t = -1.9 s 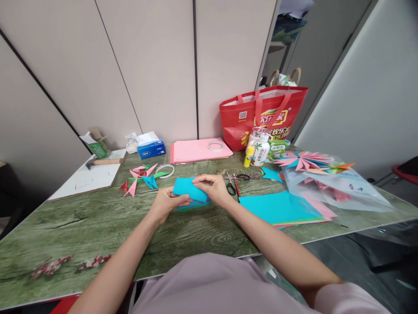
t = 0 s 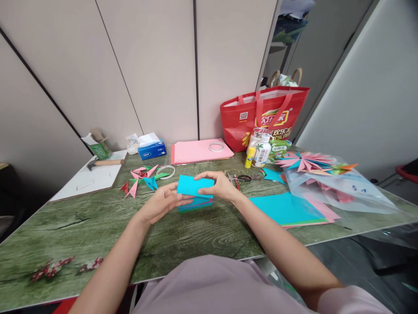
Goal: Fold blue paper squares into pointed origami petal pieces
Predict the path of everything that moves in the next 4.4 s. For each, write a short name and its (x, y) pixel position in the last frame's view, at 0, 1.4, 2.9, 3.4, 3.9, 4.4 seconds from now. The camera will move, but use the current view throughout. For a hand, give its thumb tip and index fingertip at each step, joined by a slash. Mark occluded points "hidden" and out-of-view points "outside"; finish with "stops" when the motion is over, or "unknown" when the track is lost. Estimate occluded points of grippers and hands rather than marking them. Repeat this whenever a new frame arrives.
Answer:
blue origami paper square: (194, 187) (184, 184) (192, 183) stops
left hand: (186, 197)/(192, 184) (187, 189)/(185, 183) (192, 201)/(196, 195) (187, 195)/(189, 186) (194, 204)/(196, 199) (188, 192)/(173, 172)
right hand: (199, 194)/(195, 182) (189, 203)/(188, 182) (202, 178)/(201, 176) (201, 179)/(199, 177) (201, 178)/(200, 178) (192, 196)/(192, 183)

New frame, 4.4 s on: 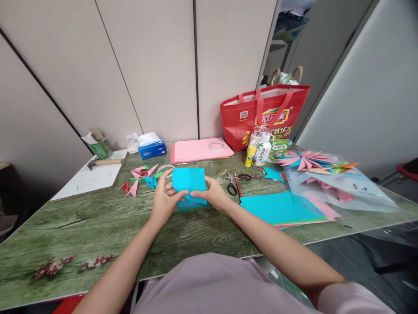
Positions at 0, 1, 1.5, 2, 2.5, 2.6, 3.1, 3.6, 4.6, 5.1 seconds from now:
left hand: (188, 191)/(174, 170) (187, 189)/(182, 192) (188, 191)/(182, 195) (187, 191)/(182, 195) (187, 191)/(183, 195) (186, 190)/(184, 193) (187, 190)/(184, 193) (191, 195)/(175, 200) (190, 193)/(182, 201) (187, 190)/(170, 199)

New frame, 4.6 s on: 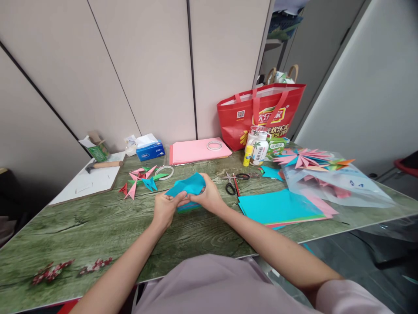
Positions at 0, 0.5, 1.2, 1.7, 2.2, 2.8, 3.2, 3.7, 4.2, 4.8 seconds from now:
blue origami paper square: (187, 186) (184, 181) (181, 184) (186, 178) (184, 176) (188, 176) stops
left hand: (188, 194)/(179, 203) (185, 192)/(168, 201) (184, 193)/(172, 195) (181, 188)/(169, 169) (178, 187)/(177, 181) (184, 191)/(184, 184) (186, 194)/(185, 183) stops
right hand: (190, 196)/(194, 176) (193, 194)/(194, 177) (200, 184)/(198, 179) (194, 187)/(190, 183) (192, 196)/(185, 188) (191, 188)/(196, 184) (191, 188)/(193, 186) stops

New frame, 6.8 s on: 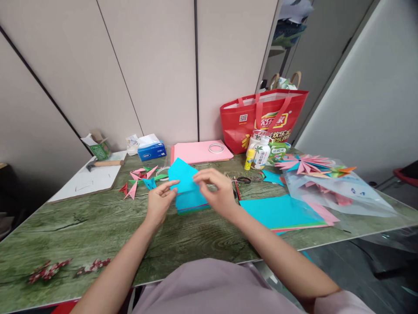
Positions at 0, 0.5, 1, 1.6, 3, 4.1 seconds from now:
blue origami paper square: (183, 175) (190, 183) (185, 184) (188, 182) (191, 187) (193, 189)
left hand: (180, 189)/(179, 181) (184, 191)/(183, 185) (182, 189)/(181, 182) (181, 188)/(173, 171) (190, 198)/(190, 184) (190, 198)/(188, 187)

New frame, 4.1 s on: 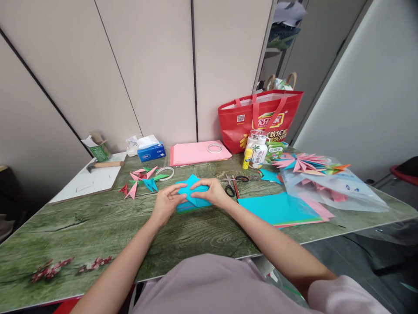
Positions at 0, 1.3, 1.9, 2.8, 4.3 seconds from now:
right hand: (191, 196)/(191, 191) (193, 201)/(192, 196) (192, 194)/(193, 191) (192, 193)/(199, 176) (194, 196)/(192, 193)

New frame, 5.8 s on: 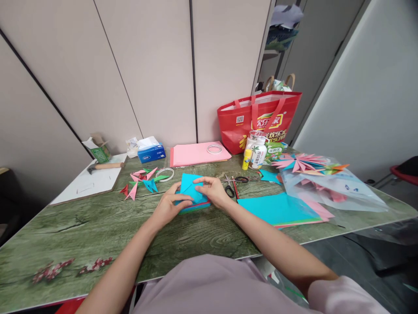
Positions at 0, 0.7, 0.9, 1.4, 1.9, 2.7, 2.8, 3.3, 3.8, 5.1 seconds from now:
blue origami paper square: (193, 188) (187, 188) (188, 186) (188, 185) (187, 186) (189, 184) (189, 184) (189, 188) (188, 188) (181, 183)
left hand: (191, 202)/(194, 201) (186, 193)/(182, 184) (187, 196)/(185, 186) (186, 195)/(183, 188) (186, 194)/(183, 188) (184, 193)/(185, 185) (186, 195)/(185, 186) (186, 198)/(187, 189) (188, 198)/(188, 193) (186, 195)/(185, 189)
right hand: (196, 189)/(194, 184) (187, 204)/(188, 184) (188, 199)/(190, 185) (189, 196)/(190, 185) (188, 196)/(190, 185) (191, 194)/(189, 186) (190, 194)/(189, 186) (190, 197)/(188, 188) (191, 198)/(189, 190) (191, 190)/(191, 188)

